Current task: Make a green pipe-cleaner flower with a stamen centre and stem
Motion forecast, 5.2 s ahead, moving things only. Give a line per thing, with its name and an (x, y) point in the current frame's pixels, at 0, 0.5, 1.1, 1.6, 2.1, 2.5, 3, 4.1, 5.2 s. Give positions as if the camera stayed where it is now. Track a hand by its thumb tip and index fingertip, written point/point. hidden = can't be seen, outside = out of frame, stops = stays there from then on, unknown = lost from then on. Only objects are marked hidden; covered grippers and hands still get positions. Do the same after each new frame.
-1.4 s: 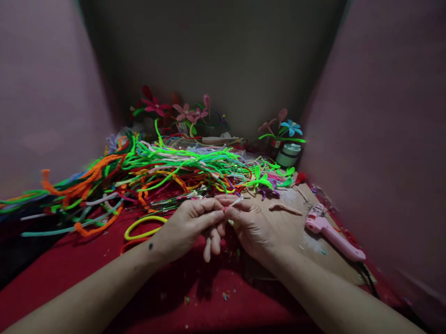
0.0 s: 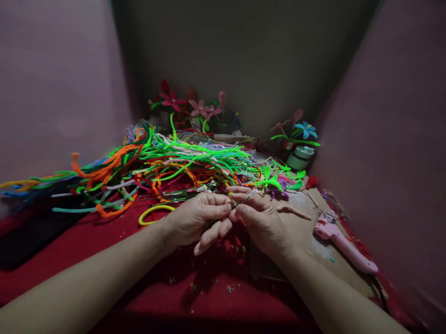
scissors with red and yellow handles: (159, 219) (159, 219) (159, 219) (159, 219) (159, 219) (159, 219) (159, 219) (179, 224) (191, 252)
yellow tape roll: (233, 215) (234, 215) (234, 214) (243, 218) (241, 214) (245, 215) (247, 213) (248, 217) (248, 217)
thin wire stem with stamen tip: (232, 201) (229, 204) (231, 204) (233, 207) (234, 205) (229, 207) (222, 204) (209, 221) (222, 215)
left hand: (234, 206)/(231, 228) (235, 208)/(228, 214) (234, 206)/(230, 211) (235, 210)/(234, 222) (236, 211)/(233, 227) (231, 205)/(231, 221) (227, 198)/(227, 206) (175, 223)/(175, 224) (197, 277)/(210, 272)
right hand: (236, 208)/(235, 199) (233, 206)/(231, 198) (236, 203)/(236, 205) (238, 205)/(235, 204) (237, 200)/(230, 199) (242, 204)/(236, 199) (240, 199)/(235, 202) (238, 206)/(233, 214) (241, 212)/(234, 212)

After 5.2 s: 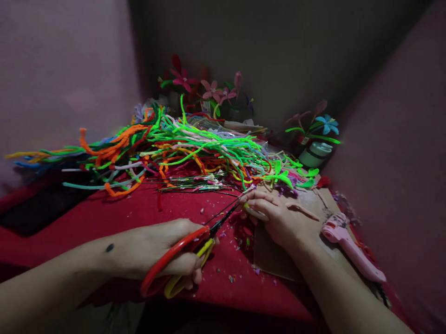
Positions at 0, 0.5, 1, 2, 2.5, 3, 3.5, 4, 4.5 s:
scissors with red and yellow handles: (198, 243) (206, 233) (208, 228) (196, 223) (180, 211) (167, 202) stops
yellow tape roll: (256, 212) (256, 211) (253, 211) (257, 210) (258, 210) (260, 209) (261, 210) (263, 207) (257, 210)
thin wire stem with stamen tip: (229, 206) (231, 206) (234, 206) (228, 209) (218, 210) (220, 209) (234, 197) (229, 192) (245, 198)
left hand: (202, 267)/(216, 264) (209, 255)/(213, 260) (219, 247)/(211, 253) (199, 243)/(194, 259) unknown
right hand: (249, 206)/(242, 205) (249, 207)/(242, 209) (248, 205)/(245, 214) (250, 201)/(239, 202) (251, 200)/(239, 199) (253, 198)/(241, 197) (254, 199)/(241, 193) (261, 192)/(247, 188) (252, 197)/(240, 192)

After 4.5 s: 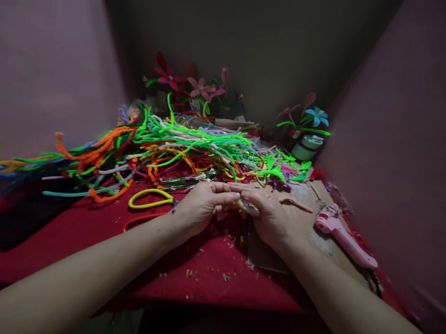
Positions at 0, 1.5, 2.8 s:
yellow tape roll: (248, 207) (263, 214) hidden
thin wire stem with stamen tip: (236, 196) (224, 198) (242, 195)
left hand: (244, 199)/(246, 200) (215, 203)/(210, 203) (249, 201)/(235, 207)
right hand: (243, 194)/(230, 190) (252, 214)/(253, 215) (243, 191)/(249, 201)

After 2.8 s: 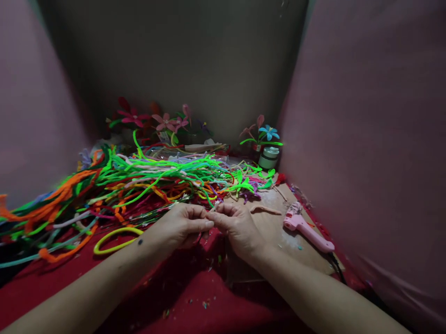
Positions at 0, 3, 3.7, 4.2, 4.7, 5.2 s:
thin wire stem with stamen tip: (210, 216) hidden (201, 212) stops

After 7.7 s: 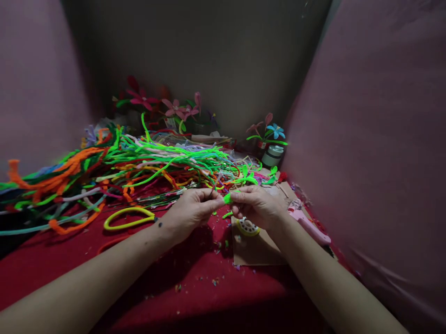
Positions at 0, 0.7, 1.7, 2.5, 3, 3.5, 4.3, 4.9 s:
pink hot glue gun: (308, 224) (308, 224) (310, 214) (251, 174) (243, 184) stops
thin wire stem with stamen tip: (213, 192) (214, 189) (209, 183) (186, 168) (190, 170) stops
green pipe-cleaner leaf: (229, 198) (230, 190) (224, 189) (201, 161) (207, 168) stops
left hand: (227, 199)/(221, 206) (226, 198)/(220, 204) (221, 196)/(217, 193) (202, 176)/(196, 174) (204, 179)/(202, 180) stops
right hand: (229, 196)/(230, 203) (262, 195)/(257, 193) (308, 221)/(305, 213) (246, 183)/(245, 196) (240, 194)/(234, 195) (238, 195)/(231, 185) (239, 195)/(234, 194) (238, 196)/(234, 192)

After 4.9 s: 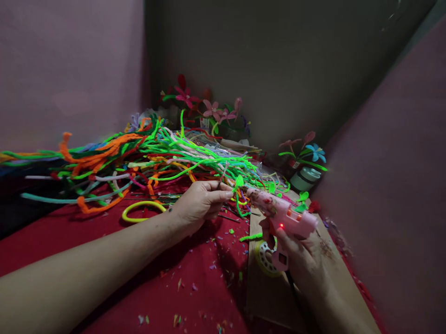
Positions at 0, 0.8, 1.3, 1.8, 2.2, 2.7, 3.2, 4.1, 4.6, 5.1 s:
pink hot glue gun: (284, 215) (283, 216) (284, 216) (283, 217) (283, 217) (290, 217) (339, 274) (374, 302) stops
thin wire stem with stamen tip: (222, 180) (221, 180) (221, 180) (221, 180) (221, 180) (219, 179) (223, 179) (236, 203) (236, 204) (243, 204)
green pipe-cleaner leaf: (239, 182) (238, 182) (239, 182) (239, 182) (239, 182) (237, 180) (243, 181) (267, 203) (272, 195) (273, 202)
left hand: (234, 195)/(230, 194) (234, 194)/(230, 195) (236, 195)/(230, 195) (234, 194)/(230, 194) (235, 194)/(230, 194) (234, 192)/(229, 192) (236, 196)/(232, 193) (254, 222)/(246, 222) (246, 194)/(248, 203) (249, 206)/(249, 211)
right hand: (273, 226)/(265, 217) (273, 227)/(264, 206) (273, 225)/(266, 203) (272, 227)/(264, 202) (272, 227)/(264, 208) (275, 223)/(266, 201) (339, 283)/(336, 268) (258, 220)/(256, 222) (258, 208)/(258, 209) (258, 208)/(261, 210)

